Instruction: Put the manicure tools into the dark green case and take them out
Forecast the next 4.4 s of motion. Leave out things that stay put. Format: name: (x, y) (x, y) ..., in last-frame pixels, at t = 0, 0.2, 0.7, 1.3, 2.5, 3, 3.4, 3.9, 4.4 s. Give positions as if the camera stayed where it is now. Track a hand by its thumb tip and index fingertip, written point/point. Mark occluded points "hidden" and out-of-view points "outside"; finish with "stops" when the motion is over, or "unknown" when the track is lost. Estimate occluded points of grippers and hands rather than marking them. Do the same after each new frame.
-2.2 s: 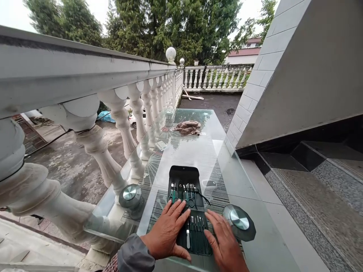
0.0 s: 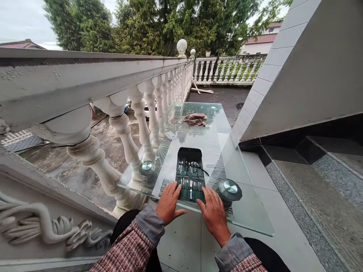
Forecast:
dark green manicure case: (190, 176) (190, 176) (189, 185) stops
slim dark manicure tool: hidden hidden hidden hidden (199, 195) (203, 194) (212, 183) (215, 194) hidden
left hand: (185, 214)/(182, 186) (185, 216)/(182, 190) (182, 216)/(181, 195) (196, 228)/(202, 219) (197, 221)/(208, 222) stops
right hand: (197, 201)/(202, 188) (196, 204)/(202, 190) (199, 215)/(203, 199) (207, 195)/(205, 188) (199, 191)/(198, 192) (201, 185)/(200, 185) (216, 174)/(216, 173) (211, 183)/(211, 185) (203, 192)/(201, 189)

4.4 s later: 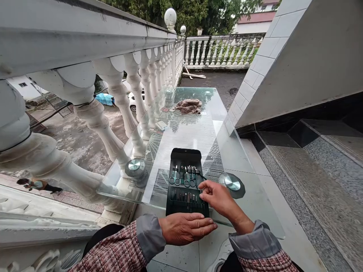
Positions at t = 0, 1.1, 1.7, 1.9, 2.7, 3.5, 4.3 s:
slim green manicure tool: (200, 199) (199, 193) (199, 192) (201, 183) (221, 193) hidden hidden
left hand: (198, 233)/(211, 231) (201, 236)/(214, 231) (199, 241)/(213, 232) (199, 242)/(212, 232) (199, 240)/(212, 232) (200, 236)/(210, 231) (197, 240)/(209, 233)
right hand: (202, 195)/(199, 191) (198, 186)/(197, 182) (197, 184)/(197, 181) (201, 171)/(202, 168) (220, 180)/(220, 179) (184, 189)/(184, 192) (183, 178)/(186, 181)

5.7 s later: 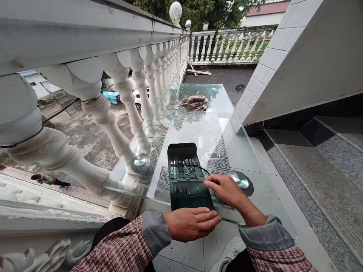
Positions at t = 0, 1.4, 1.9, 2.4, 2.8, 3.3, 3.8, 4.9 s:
slim green manicure tool: hidden hidden (186, 194) (206, 191) (221, 190) hidden hidden hidden
slim green manicure tool: hidden hidden hidden hidden hidden hidden (179, 191) (220, 188)
left hand: (206, 233)/(215, 227) (204, 234)/(213, 228) (204, 233)/(212, 228) (205, 234)/(214, 228) (205, 233)/(214, 227) (204, 233)/(213, 228) (204, 233)/(208, 232) (205, 234)/(214, 227)
right hand: (205, 181)/(207, 188) (225, 175)/(229, 184) (187, 189)/(191, 193) (204, 163)/(206, 170) (219, 178)/(225, 185) (187, 180)/(184, 182) (179, 186)/(180, 188) (219, 177)/(220, 181)

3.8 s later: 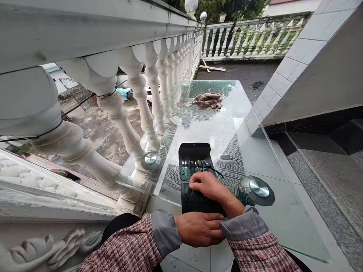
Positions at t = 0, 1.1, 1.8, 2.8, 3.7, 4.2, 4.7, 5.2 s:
dark-handled cuticle nipper: (214, 169) (214, 169) (214, 169) (214, 169) (212, 170) (213, 170) (229, 159) (228, 154)
slim green manicure tool: (191, 193) (236, 193) hidden hidden hidden hidden hidden hidden
slim green manicure tool: hidden (187, 192) (185, 193) (234, 195) hidden hidden hidden hidden
left hand: (217, 240)/(221, 239) (219, 241)/(228, 235) (216, 240)/(219, 241) (223, 240)/(230, 234) (214, 216)/(215, 190) (215, 214)/(214, 191) (215, 214)/(212, 192) (215, 220)/(210, 199)
right hand: (191, 187)/(192, 189) (235, 181)/(236, 185) (183, 184)/(185, 187) (232, 182)/(234, 185) (220, 171)/(219, 173) (221, 173)/(218, 175) (239, 167)/(235, 168) (220, 161)/(217, 161)

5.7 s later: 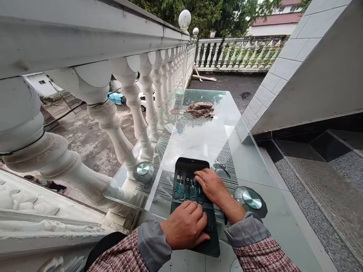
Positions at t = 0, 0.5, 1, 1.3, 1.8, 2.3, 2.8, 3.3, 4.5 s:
large nail clipper: (199, 182) (198, 178) (201, 173) (222, 174) (223, 175) stops
small nail clipper: (195, 184) (197, 183) (199, 174) (219, 172) stops
green-handled small scissors: (196, 196) (196, 196) (196, 196) (196, 196) (196, 196) (194, 199) (197, 200) (207, 203) (218, 183)
left hand: (212, 240)/(204, 218) (212, 246)/(209, 221) (213, 246)/(209, 220) (211, 242)/(207, 216) (211, 242)/(206, 216) (211, 243)/(204, 215) (210, 242)/(206, 216) (210, 245)/(208, 217) (209, 242)/(212, 234)
right hand: (197, 176)/(194, 175) (197, 174)/(196, 176) (199, 169)/(196, 169) (223, 166)/(221, 166) (205, 179)/(204, 183) (203, 200)/(202, 204) (206, 199)/(203, 201) (216, 202)/(214, 205) (190, 204)/(190, 203)

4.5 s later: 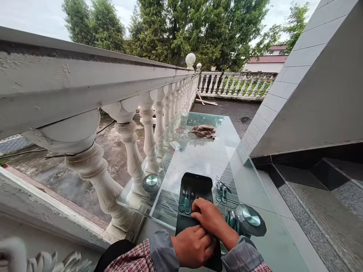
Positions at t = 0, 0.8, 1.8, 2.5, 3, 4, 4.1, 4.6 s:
green-handled small scissors: (185, 205) (185, 205) (185, 205) (184, 205) (192, 209) (218, 189) stops
dark round-tipped manicure tool: (192, 198) (188, 191) (216, 192) (213, 190) stops
right hand: (196, 214)/(195, 213) (184, 194)/(184, 192) (217, 191)/(216, 185) (187, 212)/(188, 213) (194, 209)/(196, 214) (181, 198)/(182, 199) (182, 198)/(183, 199) (183, 197)/(184, 194)

